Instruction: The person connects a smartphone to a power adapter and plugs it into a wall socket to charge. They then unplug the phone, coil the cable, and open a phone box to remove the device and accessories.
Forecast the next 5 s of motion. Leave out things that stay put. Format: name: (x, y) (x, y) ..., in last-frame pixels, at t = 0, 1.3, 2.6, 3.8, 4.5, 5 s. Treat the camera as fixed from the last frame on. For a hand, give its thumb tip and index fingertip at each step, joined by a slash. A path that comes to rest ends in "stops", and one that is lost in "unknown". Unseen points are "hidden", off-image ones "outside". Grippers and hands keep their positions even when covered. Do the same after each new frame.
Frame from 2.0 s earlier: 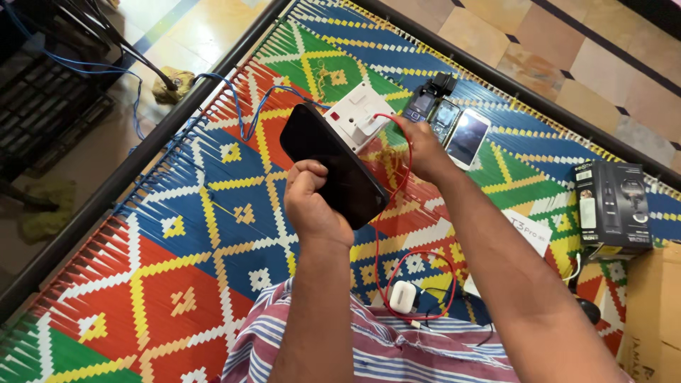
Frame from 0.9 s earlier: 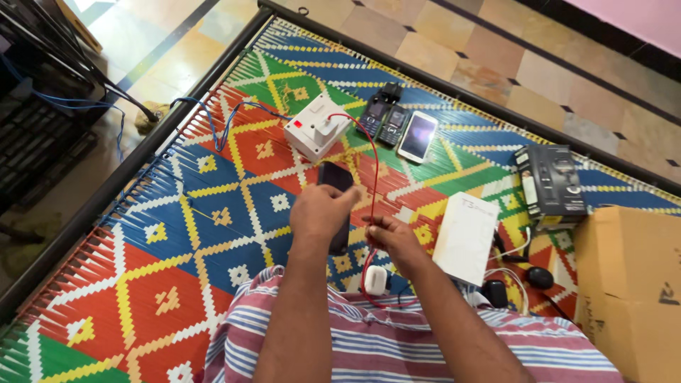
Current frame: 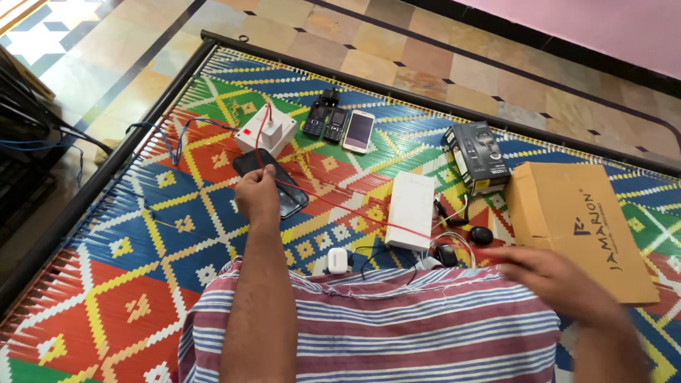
black smartphone: (271, 183) (254, 189) (376, 226) (335, 174) (338, 174) (332, 165)
red charging cable: (367, 217) (332, 261) (364, 167) (395, 204) (382, 210) (382, 212)
white T3 Pro phone box: (411, 211) (431, 218) (455, 222) stops
left hand: (270, 167)/(268, 177) (260, 174)/(254, 181) (389, 229)/(379, 227) (324, 165)/(315, 156) (329, 164)/(316, 154) (330, 158)/(286, 145)
right hand: (501, 269)/(489, 256) (419, 227)/(411, 224) (411, 181)/(409, 172) (376, 202)/(367, 199) (376, 200)/(369, 203) (377, 202)/(370, 204)

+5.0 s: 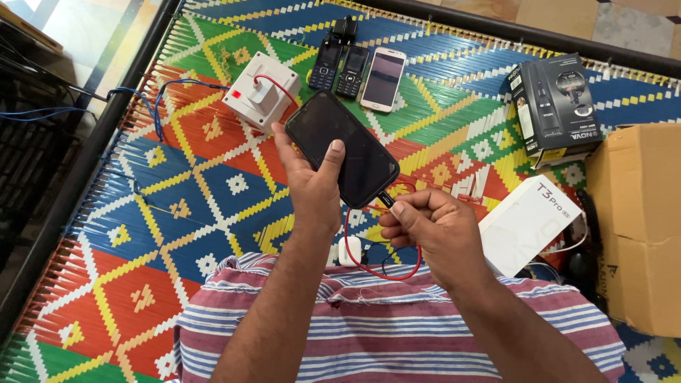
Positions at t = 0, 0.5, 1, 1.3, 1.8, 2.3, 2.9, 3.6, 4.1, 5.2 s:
black smartphone: (343, 149) (340, 150) (348, 162) (351, 162) (352, 162) (347, 159) (337, 153) (342, 155) (340, 151) (383, 175)
red charging cable: (383, 277) (382, 277) (427, 159) (425, 156) (429, 156) (429, 157) (427, 158) (426, 159) (421, 152) (329, 169)
left hand: (336, 145)/(282, 123) (332, 146)/(280, 123) (335, 153)/(307, 142) (338, 155)/(306, 145) (341, 155)/(303, 145) (339, 154)/(291, 138) (334, 153)/(276, 131) (336, 149)/(318, 138) (336, 148)/(314, 135) (380, 169)/(371, 154)
right hand: (404, 205)/(396, 204) (402, 207)/(395, 206) (395, 218)/(401, 210) (394, 215)/(402, 207) (395, 213)/(403, 206) (396, 211)/(402, 203) (390, 214)/(393, 206) (389, 214)/(387, 223) (388, 209)/(380, 215) (379, 213)/(395, 165)

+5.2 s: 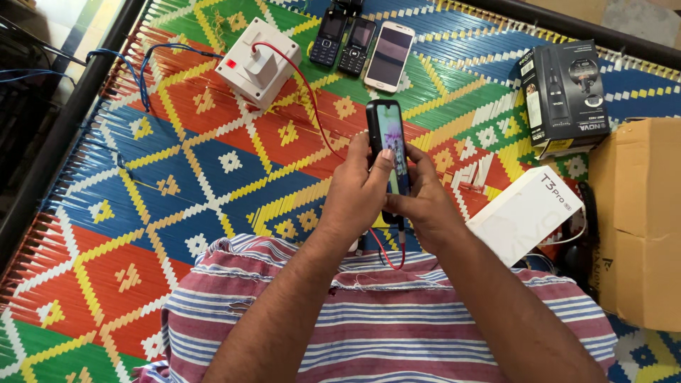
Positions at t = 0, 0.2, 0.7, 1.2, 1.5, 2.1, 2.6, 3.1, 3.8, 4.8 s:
black smartphone: (388, 157) (390, 157) (391, 158) (391, 158) (391, 158) (409, 150) (389, 163) (376, 158) (294, 135) (333, 144)
red charging cable: (332, 149) (330, 149) (331, 148) (331, 148) (331, 148) (327, 146) (329, 148) (332, 143) (368, 172) (395, 157)
left hand: (387, 151)/(377, 135) (377, 144)/(381, 134) (381, 149)/(385, 141) (384, 147)/(385, 136) (390, 146)/(387, 132) (382, 136)/(385, 124) (375, 132)/(400, 136) (382, 136)/(378, 127) (276, 103)/(303, 108) (325, 109)/(339, 112)
right hand: (382, 197)/(399, 148) (380, 197)/(402, 147) (380, 194)/(401, 150) (383, 194)/(401, 152) (392, 194)/(397, 153) (445, 181)/(388, 170) (388, 210)/(395, 149) (383, 211)/(381, 158) (378, 204)/(364, 214) (433, 157)/(428, 151)

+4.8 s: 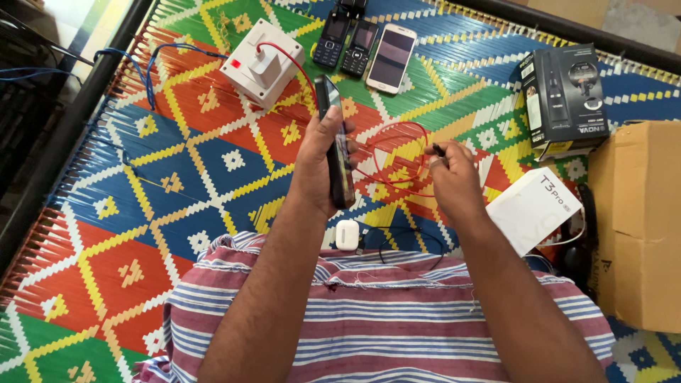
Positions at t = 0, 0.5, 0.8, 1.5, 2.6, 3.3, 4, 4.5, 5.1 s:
black smartphone: (335, 143) (335, 141) (363, 147) (392, 153) (447, 57) (434, 61) stops
red charging cable: (396, 157) (382, 158) (318, 128) (318, 128) (303, 122) (266, 114) (214, 78) (240, 107) (303, 155)
left hand: (328, 108)/(341, 112) (301, 105)/(342, 116) (348, 120)/(343, 121) (383, 135)/(377, 126) (406, 173)/(391, 154) (388, 137)/(372, 138) (325, 94)/(319, 90) (326, 96)/(316, 92) (371, 140)/(364, 154)
right hand: (433, 157)/(428, 152) (359, 275)/(336, 273) (363, 282)/(346, 254) (377, 210)/(411, 140) (413, 88)/(454, 63) (407, 128)/(444, 93) (327, 80)/(299, 53) (344, 76)/(338, 36) (366, 182)/(357, 161)

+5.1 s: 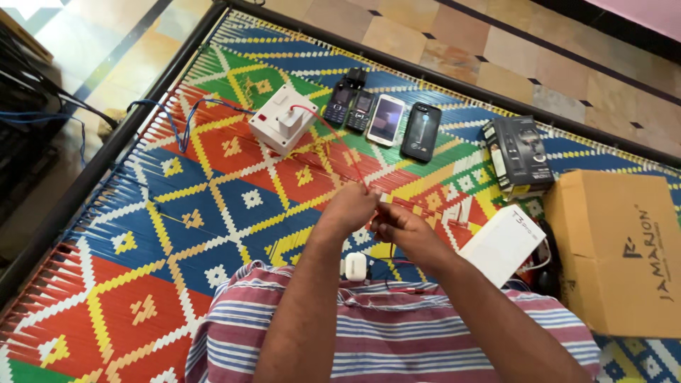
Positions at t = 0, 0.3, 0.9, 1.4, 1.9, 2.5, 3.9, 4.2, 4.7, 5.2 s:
red charging cable: (364, 189) (365, 214) (409, 216) (374, 184) (371, 165) (372, 217) (380, 164) (334, 198) (396, 186) (444, 220)
white power adapter: (289, 121) (289, 121) (289, 121) (289, 121) (289, 121) (289, 121) (301, 119) (303, 101) (453, 158) (435, 236)
left hand: (379, 190)/(369, 203) (315, 162)/(322, 174) (379, 197)/(343, 142) (307, 171)/(307, 165) (289, 195)/(285, 188) (372, 248)/(368, 227) (296, 147)/(283, 136) (299, 151)/(280, 132) (298, 146)/(267, 128) (440, 257)/(421, 201)
right hand: (379, 224)/(367, 207) (410, 260)/(397, 237) (422, 224)/(413, 226) (440, 208)/(432, 206) (457, 205)/(450, 202) (378, 228)/(372, 229) (289, 134)/(304, 115) (293, 116)/(303, 99) (478, 160)/(452, 158) (426, 238)/(418, 220)

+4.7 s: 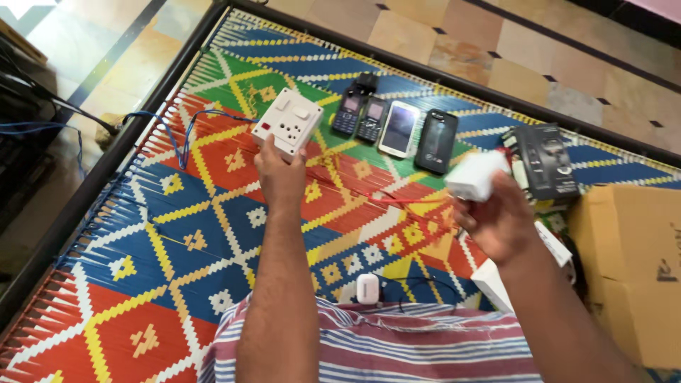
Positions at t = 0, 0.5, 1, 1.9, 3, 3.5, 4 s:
red charging cable: (410, 202) (461, 234) (443, 240) (440, 237) (393, 254) (434, 252) (457, 256)
white power adapter: (476, 176) (472, 274) (424, 265) (470, 284) (378, 225) (425, 232) (509, 296)
left hand: (303, 153)/(271, 134) (458, 281)/(437, 217) (388, 225)/(390, 225) (410, 245)/(430, 263) (338, 203)/(342, 202) (394, 218)/(373, 209) (452, 266)/(452, 256)
right hand: (502, 173)/(472, 168) (443, 255)/(433, 233) (484, 218)/(477, 207) (421, 245)/(420, 222) (406, 277)/(397, 260) (411, 289)/(408, 277) (468, 241)/(468, 233)

